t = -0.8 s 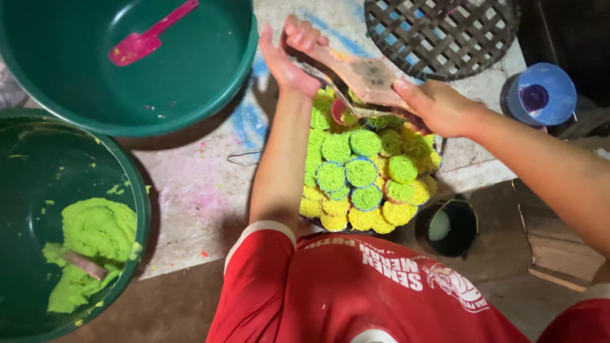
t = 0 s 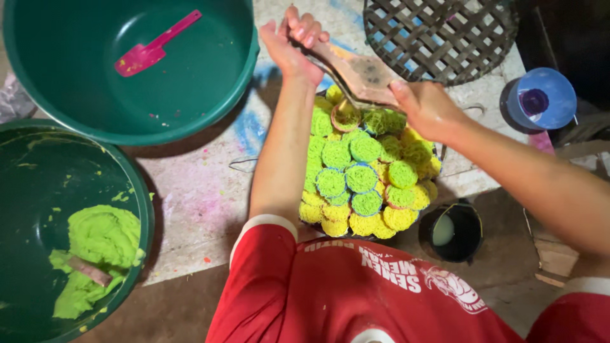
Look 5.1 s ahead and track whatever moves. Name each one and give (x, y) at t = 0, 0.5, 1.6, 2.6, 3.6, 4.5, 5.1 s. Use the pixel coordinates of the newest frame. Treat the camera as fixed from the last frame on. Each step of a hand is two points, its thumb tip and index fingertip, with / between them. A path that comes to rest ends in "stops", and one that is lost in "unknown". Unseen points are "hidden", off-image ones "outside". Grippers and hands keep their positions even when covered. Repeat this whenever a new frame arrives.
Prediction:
wooden dough press: (363, 76) (364, 78) (426, 42) hidden hidden hidden hidden
left hand: (272, 19)/(292, 31) (272, 7)/(292, 23) (288, 208)/(274, 175) outside outside outside outside
right hand: (399, 84)/(404, 108) (402, 80)/(406, 106) (438, 62)/(455, 71) outside outside outside outside

